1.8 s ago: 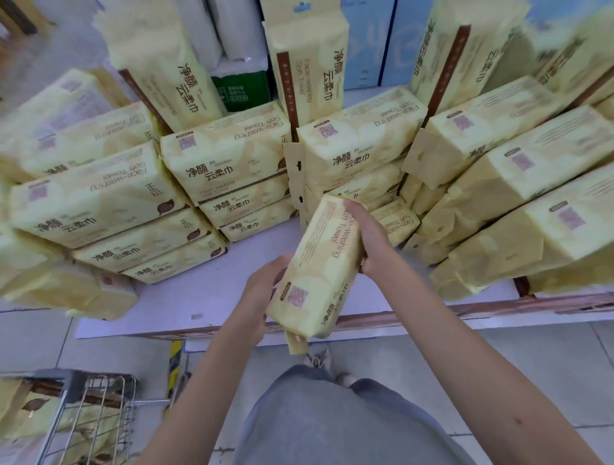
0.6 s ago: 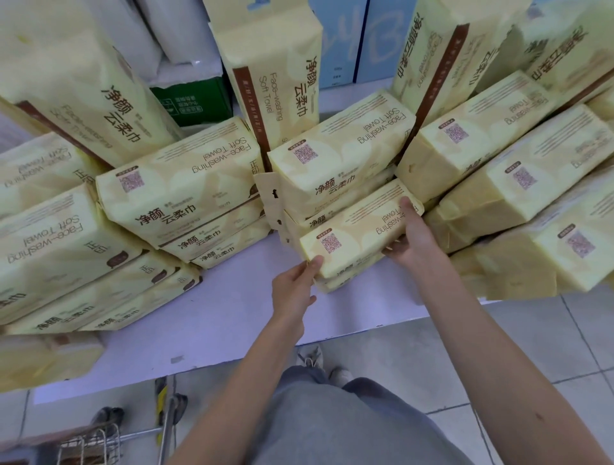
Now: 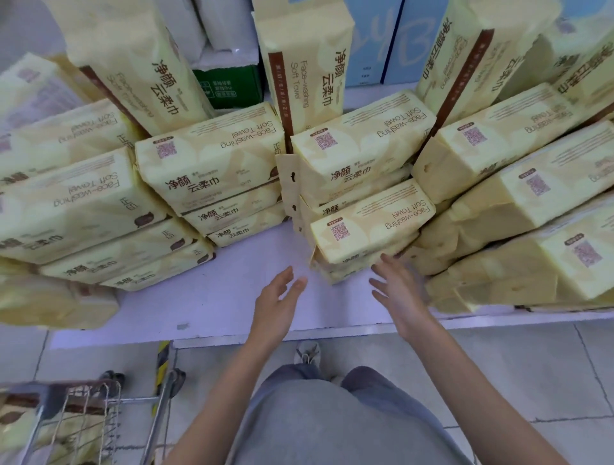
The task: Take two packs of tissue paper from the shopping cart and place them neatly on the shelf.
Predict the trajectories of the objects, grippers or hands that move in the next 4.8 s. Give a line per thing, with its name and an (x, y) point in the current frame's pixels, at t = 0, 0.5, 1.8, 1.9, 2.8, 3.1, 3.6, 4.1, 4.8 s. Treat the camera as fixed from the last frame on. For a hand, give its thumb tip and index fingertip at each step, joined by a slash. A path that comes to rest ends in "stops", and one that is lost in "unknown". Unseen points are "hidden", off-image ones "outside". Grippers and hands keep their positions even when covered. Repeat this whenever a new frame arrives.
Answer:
left hand: (302, 274)/(292, 261) (287, 426)/(272, 407) outside outside outside outside outside outside outside
right hand: (376, 260)/(379, 252) (342, 370)/(333, 358) outside outside outside outside outside outside outside

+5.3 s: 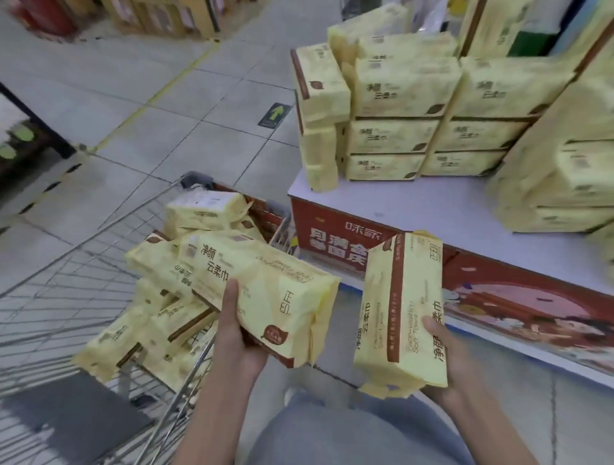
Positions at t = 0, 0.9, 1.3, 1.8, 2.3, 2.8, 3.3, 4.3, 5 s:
yellow tissue pack: (264, 295) (516, 250) outside (601, 145) outside outside outside stops
yellow tissue pack: (401, 312) outside outside outside outside outside outside outside (593, 227)
left hand: (241, 274)/(260, 269) (553, 230)/(507, 232) outside outside/(608, 158) outside/(552, 123) outside/(579, 122) outside/(582, 126) (594, 219)/(570, 228) (604, 222)/(592, 197)
right hand: (433, 346)/(395, 311) outside outside outside outside outside outside outside/(602, 241) outside/(597, 231)

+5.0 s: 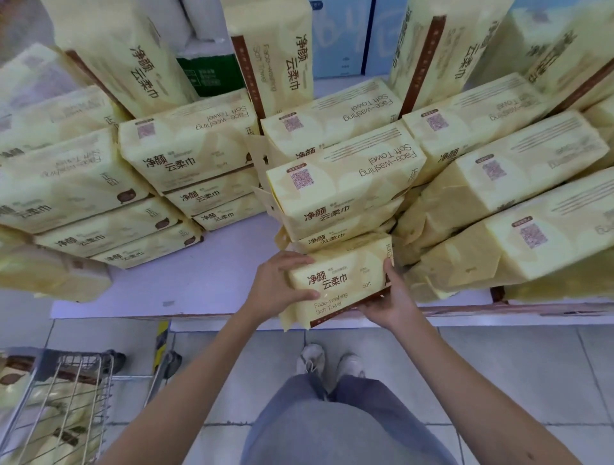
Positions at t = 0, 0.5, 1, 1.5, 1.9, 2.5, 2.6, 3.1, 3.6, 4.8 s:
yellow tissue pack: (340, 280) (348, 278) (355, 271) (361, 269) stops
left hand: (325, 295)/(317, 259) (322, 310)/(318, 277) (322, 284)/(320, 285) (328, 276)/(320, 273) (310, 336)/(299, 325) outside outside outside outside outside
right hand: (380, 255)/(356, 268) (373, 265)/(367, 273) (383, 265)/(376, 268) (387, 267)/(379, 273) (344, 318)/(342, 306) outside/(267, 449) outside outside outside outside

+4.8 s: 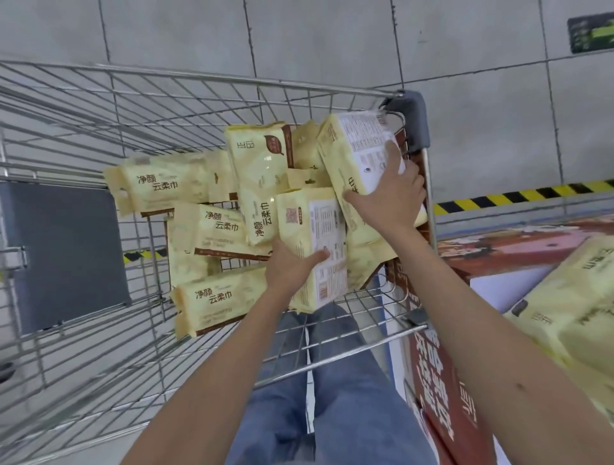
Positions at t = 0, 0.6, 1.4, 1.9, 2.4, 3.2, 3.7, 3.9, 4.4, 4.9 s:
yellow tissue pack: (365, 171) (362, 205) outside outside outside outside outside outside outside outside
yellow tissue pack: (313, 247) (224, 286) (199, 377) outside outside outside outside outside outside outside
left hand: (328, 250)/(291, 237) (229, 292)/(199, 274) (184, 405)/(185, 345) outside outside outside outside outside outside outside
right hand: (344, 189)/(392, 141) (347, 218)/(393, 178) outside/(358, 451) outside outside outside outside outside outside outside

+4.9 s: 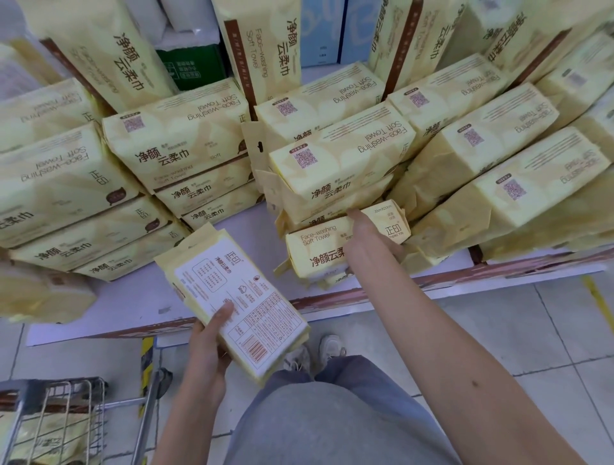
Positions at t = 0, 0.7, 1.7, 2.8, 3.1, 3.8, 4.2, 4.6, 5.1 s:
yellow tissue pack: (345, 242) (349, 241) (345, 249) (348, 235) (348, 238) (371, 225) (371, 227) (384, 235) (384, 235)
yellow tissue pack: (236, 300) (234, 289) (238, 291) (243, 284) (245, 288) (244, 282) (248, 284) (253, 276) (335, 261)
left hand: (232, 305)/(230, 295) (230, 291)/(229, 281) (233, 292)/(237, 282) (237, 286)/(239, 278) (240, 289)/(243, 282) (237, 283)/(240, 277) (238, 278)/(243, 276) (248, 268)/(256, 269) (278, 267)/(258, 240)
right hand: (351, 213)/(355, 226) (378, 234)/(368, 227) (360, 238)/(372, 238) (373, 251)/(388, 215) (366, 259)/(379, 241) (357, 226)/(398, 234) (365, 231)/(398, 236) (271, 334)/(297, 255) (398, 251)/(386, 211)

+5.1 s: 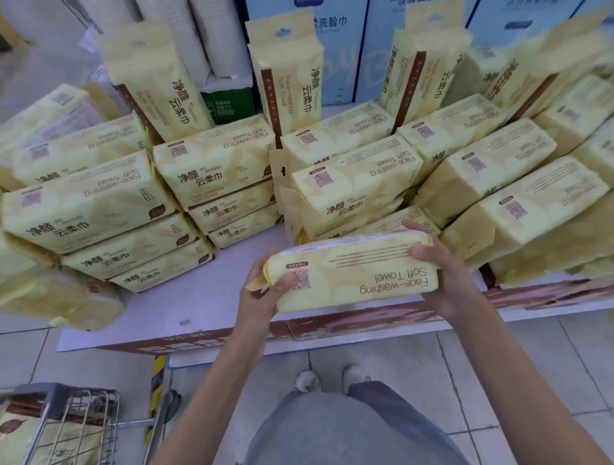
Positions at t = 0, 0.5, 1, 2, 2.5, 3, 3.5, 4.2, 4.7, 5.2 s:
yellow tissue pack: (350, 271) (380, 221) (382, 218) (368, 229) hidden hidden hidden hidden hidden hidden
yellow tissue pack: hidden hidden hidden (39, 432) (39, 432) (39, 432) (39, 432) (23, 432) outside outside
left hand: (299, 273)/(281, 250) (339, 232)/(332, 236) (341, 221)/(330, 229) outside outside outside outside outside outside outside
right hand: (408, 258)/(397, 226) (426, 194)/(422, 187) (434, 197)/(435, 195) (328, 406)/(312, 385) outside outside outside (25, 452)/(26, 437) outside outside

